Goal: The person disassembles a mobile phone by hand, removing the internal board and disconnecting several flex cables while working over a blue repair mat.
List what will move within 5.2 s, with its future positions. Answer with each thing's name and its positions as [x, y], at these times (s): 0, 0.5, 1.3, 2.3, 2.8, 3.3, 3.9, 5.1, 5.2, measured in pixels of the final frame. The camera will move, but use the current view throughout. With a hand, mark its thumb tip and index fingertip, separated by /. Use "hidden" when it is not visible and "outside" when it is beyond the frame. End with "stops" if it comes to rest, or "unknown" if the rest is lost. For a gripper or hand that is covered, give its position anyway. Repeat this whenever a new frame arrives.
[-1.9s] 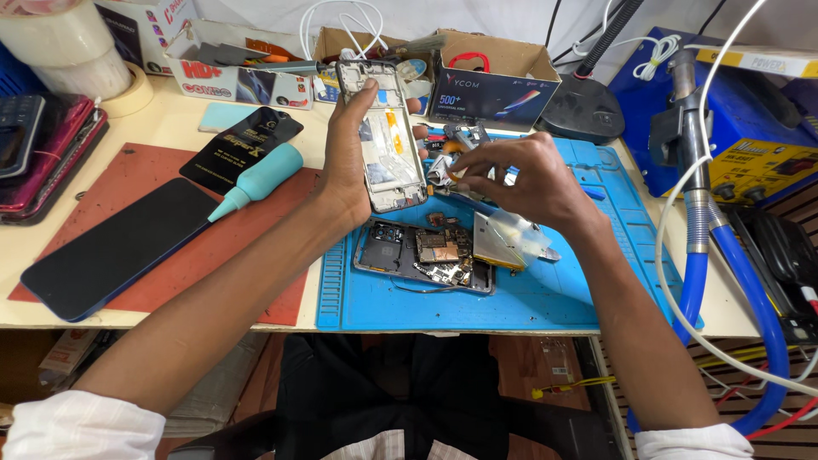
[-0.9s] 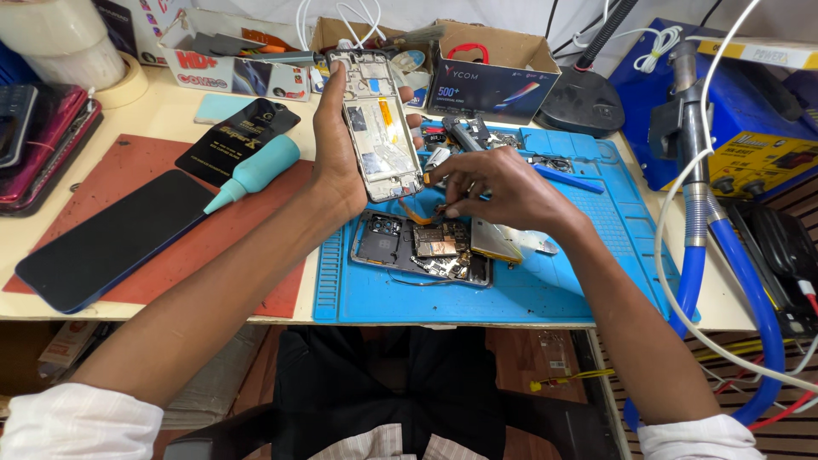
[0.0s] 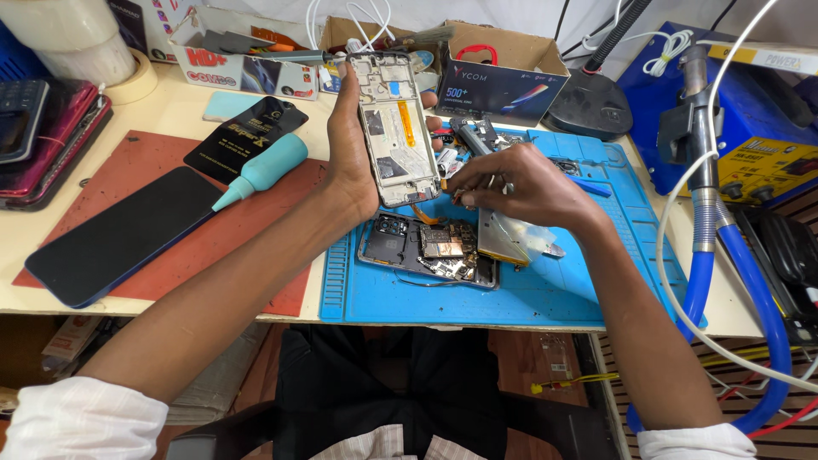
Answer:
silver phone mid-frame: [395, 130] [393, 134] [396, 130] [367, 186] [380, 212] [385, 217] stops
circuit board with copper shield: [442, 241] [442, 241] [442, 241] [448, 236] [455, 242] [453, 199] [440, 160] [452, 172] [453, 172]
left hand: [340, 69]/[414, 75] [353, 80]/[410, 85] [362, 88]/[412, 85] [394, 156]/[394, 143] [425, 163]/[400, 173] [462, 185]/[457, 181] [432, 159]/[444, 142] [452, 170]/[454, 141] [450, 170]/[459, 143]
right hand: [464, 204]/[449, 185] [464, 202]/[449, 175] [498, 253]/[465, 209] [471, 243]/[447, 206] [481, 255]/[454, 223] [476, 196]/[465, 175] [467, 260]/[449, 247] [491, 174]/[493, 152] [492, 176]/[491, 155]

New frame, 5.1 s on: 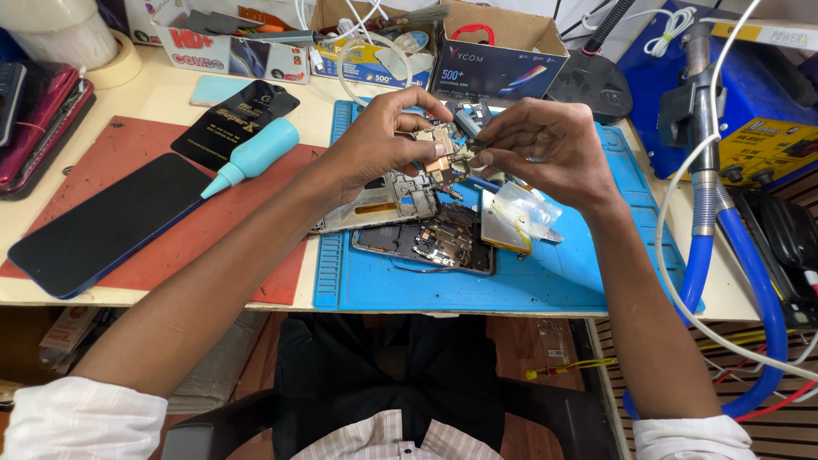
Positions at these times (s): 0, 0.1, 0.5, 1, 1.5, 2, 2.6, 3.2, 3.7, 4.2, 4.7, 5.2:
circuit board with copper shield: [444, 153] [444, 153] [445, 145] [442, 124] [460, 125] [453, 130] [452, 132] [450, 135] [442, 136] stops
left hand: [445, 153]/[447, 123] [442, 153]/[451, 125] [446, 149]/[457, 119] [444, 128]/[445, 112] [449, 127]/[452, 123] [444, 147]/[444, 102] [448, 151]/[452, 104] [452, 151]/[451, 110] [448, 146]/[446, 122] stops
right hand: [484, 157]/[486, 133] [486, 159]/[485, 137] [490, 143]/[490, 125] [506, 115]/[506, 100] [495, 125]/[495, 107] [482, 137]/[483, 120] [473, 149]/[475, 130] [469, 150]/[468, 135] [461, 152]/[464, 125] [460, 153]/[470, 125] [466, 146]/[471, 135] [464, 152]/[468, 140]

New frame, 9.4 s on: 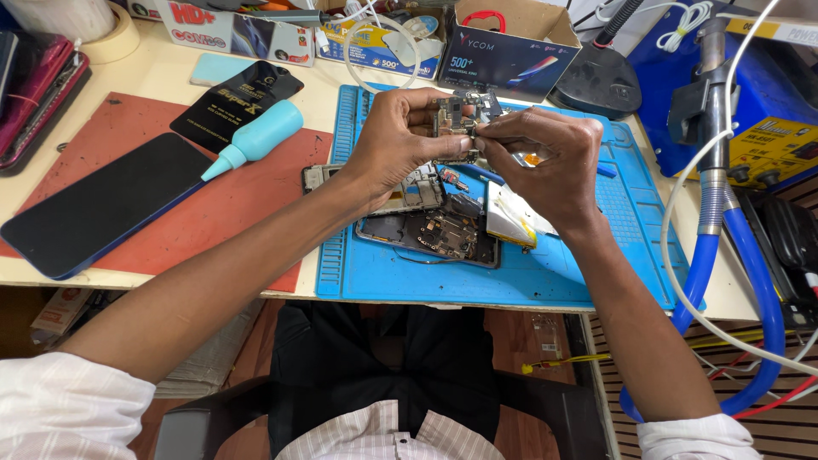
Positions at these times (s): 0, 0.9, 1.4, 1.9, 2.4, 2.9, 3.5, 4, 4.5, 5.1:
circuit board with copper shield: [460, 123] [456, 123] [462, 119] [461, 121] [460, 121] [461, 121] [460, 124] [458, 135] [458, 134] [468, 143]
left hand: [467, 145]/[470, 113] [465, 139]/[467, 110] [471, 141]/[472, 108] [468, 137]/[470, 110] [468, 137]/[469, 111] [468, 141]/[468, 108] [467, 139]/[466, 107] [465, 137]/[464, 123] [456, 125]/[463, 115] [474, 141]/[481, 106]

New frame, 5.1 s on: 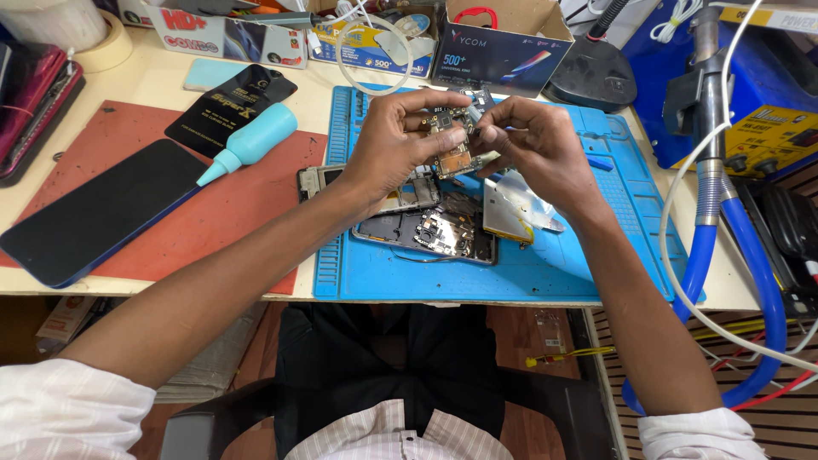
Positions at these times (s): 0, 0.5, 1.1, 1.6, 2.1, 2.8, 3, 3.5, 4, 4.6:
circuit board with copper shield: [458, 141] [443, 142] [422, 121] [417, 131] [425, 149] [423, 139] [427, 143] [448, 149] [446, 144] [437, 138]
left hand: [463, 139]/[470, 103] [457, 134]/[453, 98] [441, 113]/[442, 93] [448, 122]/[456, 113] [470, 164]/[463, 169] [454, 146]/[450, 143] [463, 156]/[461, 149] [460, 141]/[469, 123] [450, 139]/[451, 114] [451, 133]/[459, 124]
right hand: [482, 131]/[480, 131] [476, 139]/[473, 135] [461, 208]/[456, 196] [468, 234]/[456, 217] [481, 170]/[484, 151] [475, 159]/[478, 146] [475, 154]/[472, 135] [488, 139]/[488, 119] [497, 134]/[495, 114] [484, 137]/[485, 118]

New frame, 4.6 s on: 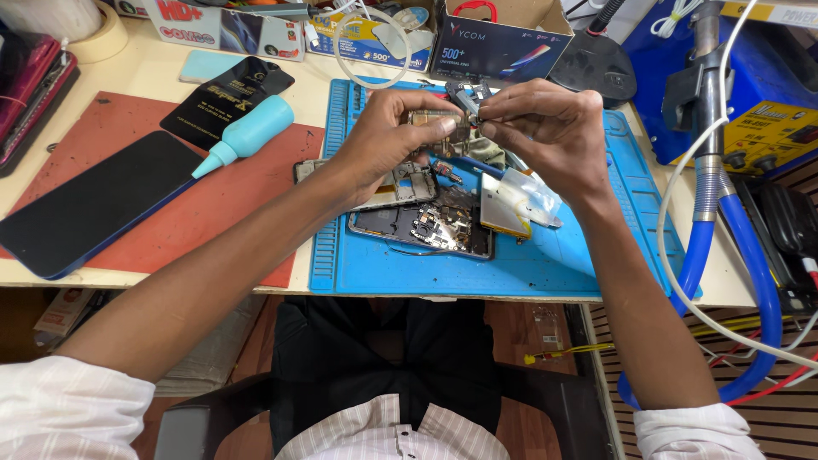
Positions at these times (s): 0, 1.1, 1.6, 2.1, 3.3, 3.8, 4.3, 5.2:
circuit board with copper shield: [438, 132] [442, 132] [442, 131] [443, 128] [425, 115] [428, 117] [430, 117] [436, 128]
silver phone battery with yellow edge: [505, 206] [505, 206] [505, 206] [505, 206] [505, 206] [505, 206] [505, 206] [523, 201]
left hand: [452, 126]/[461, 117] [450, 151]/[463, 106] [450, 143]/[462, 106] [456, 142]/[467, 104] [433, 116]/[432, 90] [441, 123]/[439, 91] [444, 120]/[437, 88] [449, 135]/[452, 103]
right hand: [485, 130]/[486, 111] [463, 153]/[466, 143] [465, 150]/[467, 135] [466, 147]/[477, 104] [476, 145]/[469, 124] [452, 226]/[447, 206] [470, 199]/[455, 189] [524, 235]/[493, 200]

